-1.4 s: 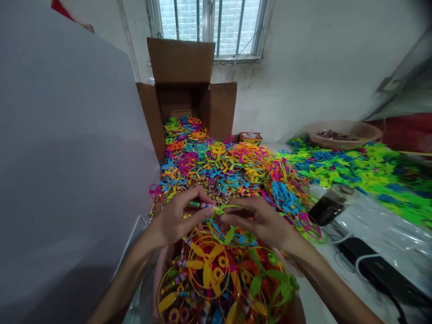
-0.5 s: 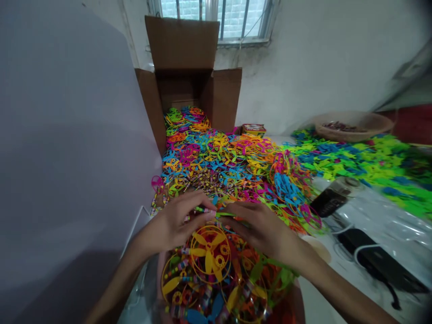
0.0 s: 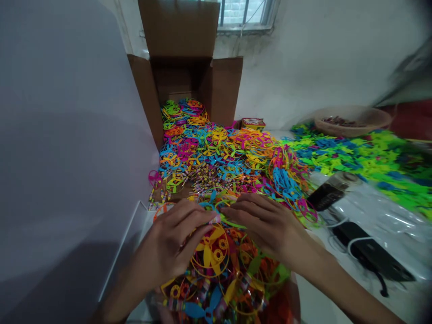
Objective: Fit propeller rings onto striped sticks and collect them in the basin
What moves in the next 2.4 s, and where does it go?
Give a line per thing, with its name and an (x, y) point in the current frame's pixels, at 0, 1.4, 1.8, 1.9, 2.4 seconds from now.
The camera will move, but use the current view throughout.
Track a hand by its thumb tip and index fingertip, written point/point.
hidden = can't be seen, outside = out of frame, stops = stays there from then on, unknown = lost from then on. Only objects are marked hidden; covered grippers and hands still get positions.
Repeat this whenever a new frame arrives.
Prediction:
pink basin full of propeller toys: (226, 274) (237, 300) (242, 313) (245, 306) (252, 296)
green propeller ring: (235, 221) (246, 253) stops
orange propeller ring: (164, 214) (164, 214) (164, 225) (166, 215) (159, 219)
left hand: (209, 229)/(221, 222) (171, 265)/(170, 245) (155, 233)/(170, 232) (165, 216)/(168, 217) (151, 235)/(138, 229)
right hand: (235, 228)/(221, 215) (291, 263)/(263, 258) (287, 262)/(264, 248) (286, 259)/(267, 245) (281, 255)/(264, 239)

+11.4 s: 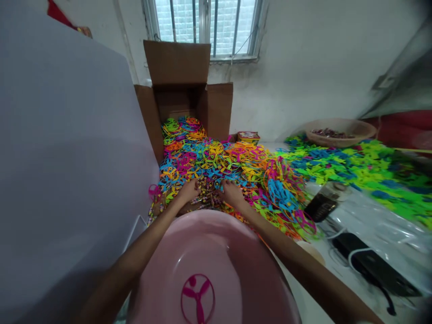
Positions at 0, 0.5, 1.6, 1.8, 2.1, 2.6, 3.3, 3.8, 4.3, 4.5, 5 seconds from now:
blue propeller ring: (226, 186) (216, 185) (224, 181) (225, 180) (225, 181) (224, 183) (204, 282) stops
striped stick: hidden (192, 178) (195, 183) (196, 182) (196, 181) (199, 184) hidden hidden hidden hidden hidden
green propeller ring: hidden hidden hidden hidden hidden hidden hidden hidden (217, 176) (218, 175) (206, 192)
left hand: (202, 189)/(201, 187) (199, 177)/(197, 178) (205, 180)/(201, 182) (205, 178)/(200, 182) (205, 180)/(199, 185) (203, 181)/(200, 187) (202, 186)/(200, 188) unknown
right hand: (217, 191)/(218, 189) (210, 177)/(207, 180) (214, 177)/(217, 177) (214, 177)/(217, 177) (212, 180)/(215, 181) (209, 182)/(212, 183) (218, 189)/(217, 191) (222, 188)/(222, 182) (218, 167)/(218, 171) (220, 163)/(218, 174) (200, 184)/(204, 183)

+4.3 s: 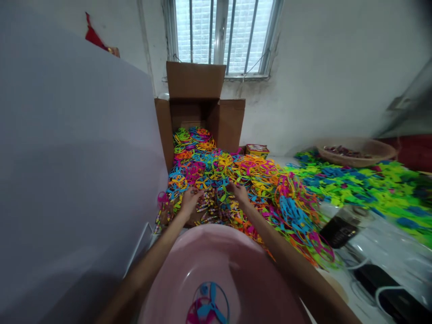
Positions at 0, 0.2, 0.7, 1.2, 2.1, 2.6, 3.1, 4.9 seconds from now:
green propeller ring: (225, 187) (226, 187) (214, 202) (218, 202) (219, 203) (215, 201) (212, 204) (243, 298)
striped stick: (196, 193) (198, 192) (198, 190) (201, 192) (196, 192) (197, 192) (201, 191) outside
right hand: (227, 178)/(227, 182) (230, 175)/(227, 185) (211, 195)/(214, 194) (212, 198)/(215, 199) (210, 199)/(212, 206) (207, 199)/(209, 206) (207, 200)/(211, 207) (217, 190)/(219, 195)

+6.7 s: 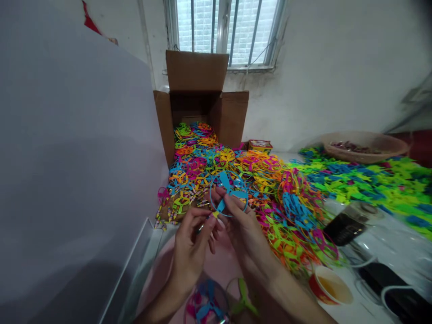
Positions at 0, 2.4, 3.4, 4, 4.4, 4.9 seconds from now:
blue propeller ring: (229, 193) (245, 211) (216, 315) stops
striped stick: (208, 221) (215, 236) hidden hidden outside outside
green propeller ring: hidden hidden hidden (230, 206) (236, 208) (242, 224)
striped stick: hidden hidden hidden hidden (206, 188) (218, 196)
left hand: (214, 216)/(211, 217) (214, 244)/(220, 231) (188, 204)/(186, 200) (210, 204)/(208, 201) (212, 188)/(210, 188) (226, 191)/(219, 197)
right hand: (224, 196)/(219, 193) (230, 217)/(227, 223) (223, 219)/(225, 233) (232, 199)/(234, 202) (235, 205)/(235, 208) (233, 215)/(231, 215)

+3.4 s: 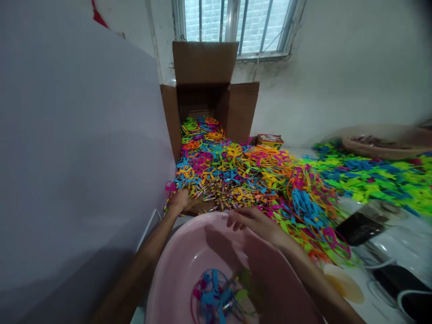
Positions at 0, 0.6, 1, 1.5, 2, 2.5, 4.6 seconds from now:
green propeller ring: hidden (236, 200) (242, 202) (247, 217) (250, 224) (249, 236) (240, 271)
striped stick: hidden hidden (212, 182) (224, 190) (219, 198) (219, 213) (214, 259)
left hand: (194, 198)/(192, 194) (215, 198)/(213, 195) (218, 183)/(216, 182) (232, 185)/(224, 190) (234, 192)/(222, 200) (235, 210)/(221, 216) (204, 181)/(204, 181)
right hand: (229, 212)/(230, 226) (238, 193)/(240, 196) (240, 199)/(241, 202) (239, 208)/(236, 208) (235, 214)/(235, 223) (232, 230)/(226, 230) unknown

